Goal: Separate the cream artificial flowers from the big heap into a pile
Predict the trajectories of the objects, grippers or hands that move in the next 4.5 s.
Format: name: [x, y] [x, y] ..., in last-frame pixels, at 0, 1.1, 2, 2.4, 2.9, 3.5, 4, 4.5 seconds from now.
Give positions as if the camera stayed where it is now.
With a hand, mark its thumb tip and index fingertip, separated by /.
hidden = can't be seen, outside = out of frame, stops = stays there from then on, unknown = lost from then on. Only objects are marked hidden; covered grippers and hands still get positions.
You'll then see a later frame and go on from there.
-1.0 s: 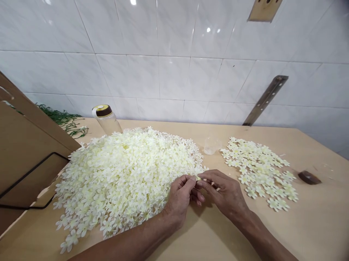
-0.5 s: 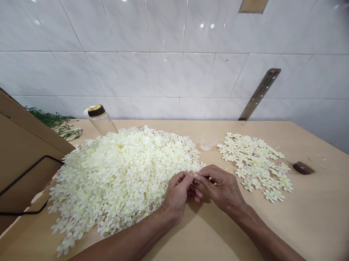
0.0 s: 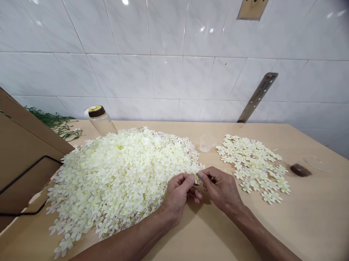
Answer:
right hand: [201, 173]/[200, 180] [197, 178]/[194, 175] [201, 171]/[202, 181] [199, 165]/[194, 162] [197, 180]/[195, 177] [200, 175]/[200, 184] [200, 171]/[204, 183] [200, 169]/[208, 184]

